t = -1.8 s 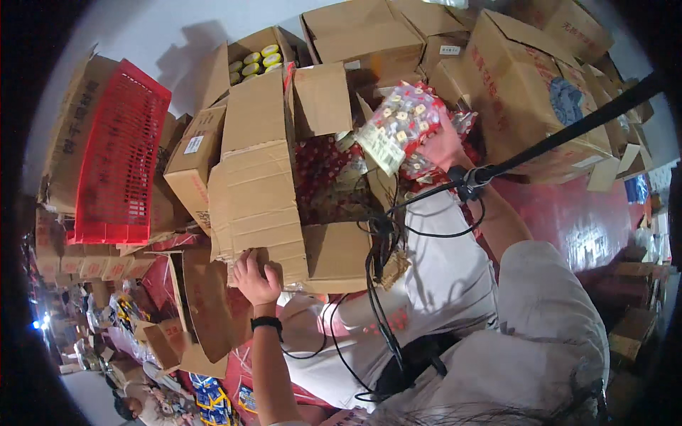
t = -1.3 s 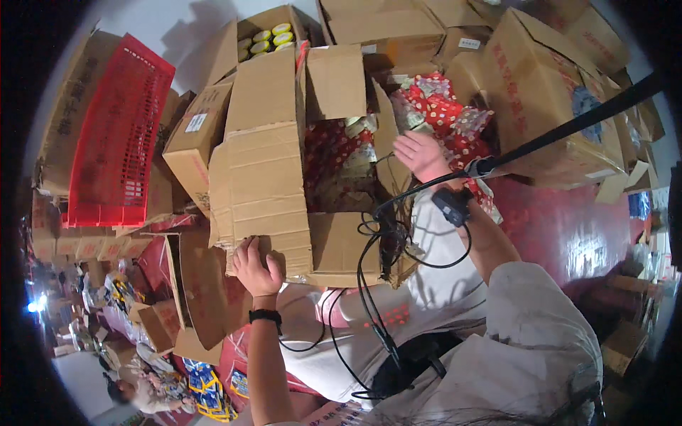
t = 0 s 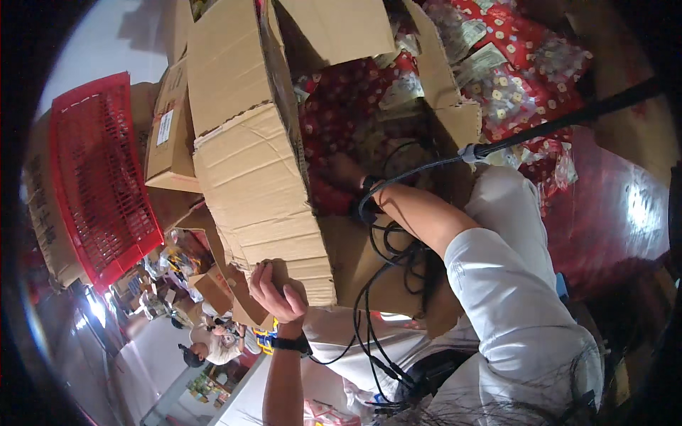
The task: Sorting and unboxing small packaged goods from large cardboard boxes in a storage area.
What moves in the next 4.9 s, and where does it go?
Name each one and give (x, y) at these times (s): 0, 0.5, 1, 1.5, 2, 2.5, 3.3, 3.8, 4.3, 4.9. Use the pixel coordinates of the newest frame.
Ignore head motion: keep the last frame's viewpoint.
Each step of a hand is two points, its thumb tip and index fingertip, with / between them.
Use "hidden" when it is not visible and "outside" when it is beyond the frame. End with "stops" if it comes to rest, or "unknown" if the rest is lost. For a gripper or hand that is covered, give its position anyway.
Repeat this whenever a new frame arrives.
red patterned snack bag: (332, 181) (354, 114) (527, 44) (489, 41) (489, 41) (489, 41) (489, 41) (489, 41) hidden hidden
bunch of red patterned snack bags: hidden hidden hidden hidden hidden hidden hidden (353, 123) (472, 38) (494, 37)
left hand: (289, 284)/(267, 264) (292, 273)/(271, 254) (293, 268)/(271, 253) (294, 272)/(271, 256) (296, 280)/(274, 259) (291, 285)/(270, 264) (293, 292)/(272, 273) (292, 282)/(272, 263) (290, 268)/(270, 251) (291, 274)/(272, 256)
right hand: (318, 172)/(322, 169) (353, 137)/(356, 135) (585, 70)/(567, 48) (383, 125)/(386, 125) (357, 146)/(353, 145) (325, 157)/(315, 150) (329, 141)/(330, 142) (331, 141)/(339, 143) (509, 21)/(488, 22) (364, 126)/(371, 96)

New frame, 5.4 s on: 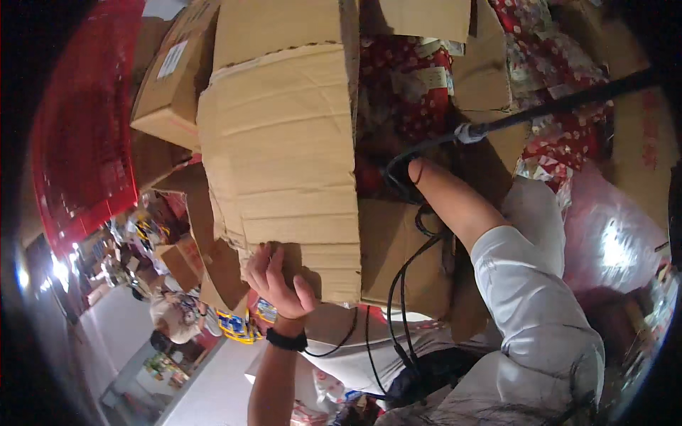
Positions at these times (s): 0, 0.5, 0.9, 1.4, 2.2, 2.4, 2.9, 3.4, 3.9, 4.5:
bunch of red patterned snack bags: hidden hidden (335, 183) (366, 115) (548, 49) (553, 70) stops
left hand: (301, 275)/(279, 248) (293, 282)/(268, 258) (292, 280)/(268, 255) (299, 263)/(277, 235) (292, 249)/(269, 224) (289, 251)/(266, 228) (371, 190)/(357, 169) (389, 104)/(383, 105) (399, 122)/(395, 123) (402, 118)/(399, 119)
right hand: (359, 144)/(360, 138) (347, 135)/(349, 132) (331, 151)/(330, 150) (344, 104)/(341, 106) (595, 82)/(601, 68) (534, 90)/(530, 68) (470, 58)/(476, 51) (474, 58)/(492, 45) (488, 51)/(511, 41) (461, 64)/(486, 59)

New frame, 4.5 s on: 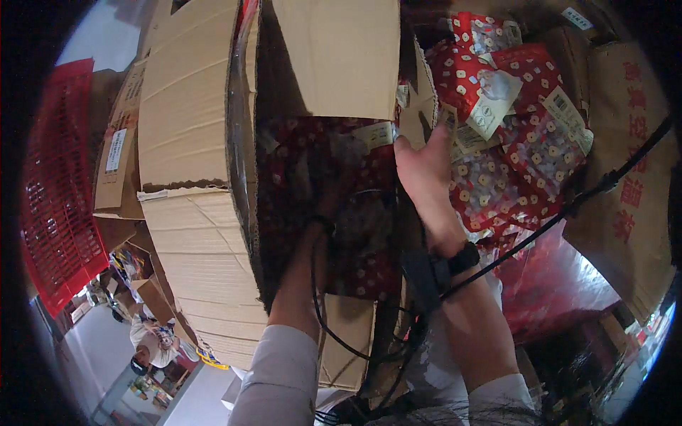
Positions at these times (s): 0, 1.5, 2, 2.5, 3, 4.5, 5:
red patterned snack bag: hidden hidden (320, 160) (324, 158) (312, 107) (554, 173) (554, 173)
left hand: (348, 178)/(347, 176) (340, 175)/(340, 172) (334, 166)/(333, 163) (314, 167)/(315, 156) (272, 295)/(250, 172) (284, 128)/(281, 120) (258, 134)/(257, 129)
right hand: (399, 136)/(433, 122) (397, 136)/(429, 125) (394, 134)/(423, 126) (402, 118)/(420, 114) (407, 118)/(414, 115) (397, 112)/(421, 110) (391, 111)/(419, 108)

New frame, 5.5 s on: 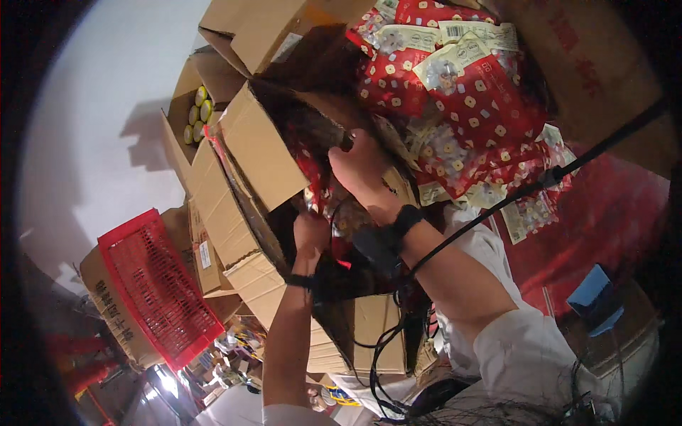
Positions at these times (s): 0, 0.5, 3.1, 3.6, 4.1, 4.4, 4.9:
bunch of red patterned snack bags: (325, 197) (289, 242) (391, 84) stops
left hand: (321, 219)/(312, 212) (274, 293)/(262, 269) (345, 208)/(337, 200) (373, 207)/(368, 196) (329, 195)/(324, 191) (321, 190)/(315, 186) (322, 182)/(317, 179)
right hand: (335, 148)/(352, 133) (343, 135)/(354, 131) (334, 153)/(349, 128) (336, 152)/(351, 127) (335, 154)/(352, 128) (336, 156)/(352, 127) (346, 153)/(365, 129)

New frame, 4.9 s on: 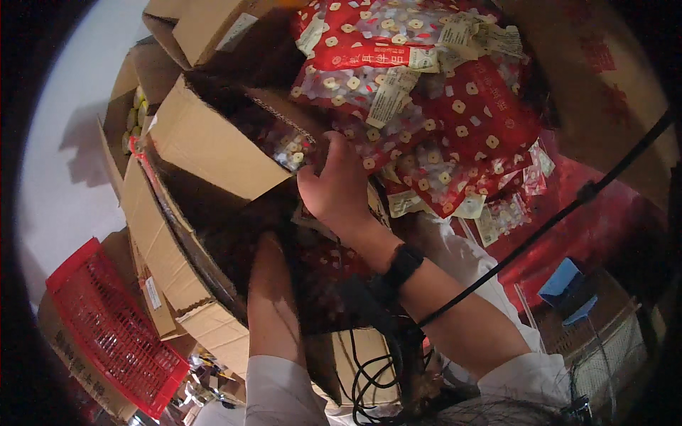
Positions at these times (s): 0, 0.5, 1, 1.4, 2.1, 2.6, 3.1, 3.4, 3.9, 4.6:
red patterned snack bag: hidden hidden (253, 215) (286, 221) (196, 131) (310, 50) stops
left hand: (274, 192)/(268, 189) (260, 199)/(255, 196) (264, 212)/(259, 207) (277, 250)/(269, 236) (110, 258)/(102, 211) (230, 386)/(221, 360) (286, 377)/(264, 372) (275, 375)/(251, 367) (287, 384)/(260, 369) (291, 390)/(269, 375)
right hand: (309, 165)/(333, 133) (303, 170)/(326, 142) (303, 161)/(323, 140) (304, 140)/(314, 127) (377, 167)/(376, 173) (373, 243)/(390, 217) (372, 229)/(377, 189) (349, 257)/(350, 228) (318, 168)/(317, 125) (335, 137)/(334, 123)

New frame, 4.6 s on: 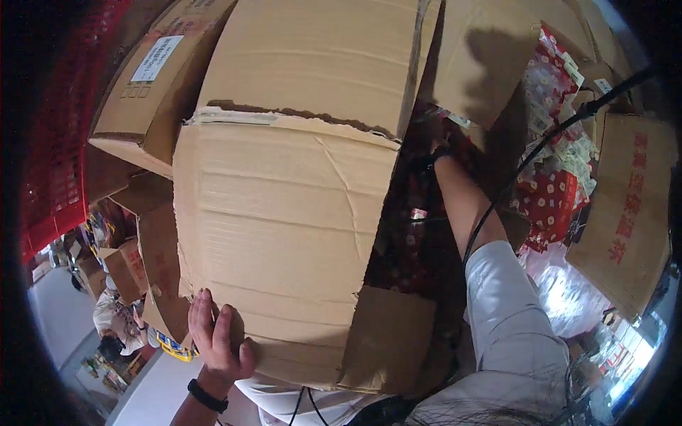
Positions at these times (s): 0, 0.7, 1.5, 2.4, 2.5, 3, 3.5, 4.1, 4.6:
bunch of red patterned snack bags: (439, 122) (432, 132) (391, 137) (374, 133) (370, 132) (421, 140) (516, 159) (550, 163) (550, 163)
left hand: (243, 341)/(224, 305) (234, 346)/(215, 311) (231, 344)/(207, 305) (233, 340)/(211, 303) (235, 336)/(214, 299) (246, 320)/(225, 283) (248, 317)/(222, 278) (247, 320)/(218, 281) (245, 323)/(218, 284)
right hand: (428, 122)/(435, 112) (447, 124)/(450, 117) (402, 120)/(403, 115) (394, 124)/(394, 122) (392, 126)/(392, 124) (449, 139)/(442, 136) (577, 220)/(581, 205) (622, 156)/(611, 151) (449, 155)/(438, 149)

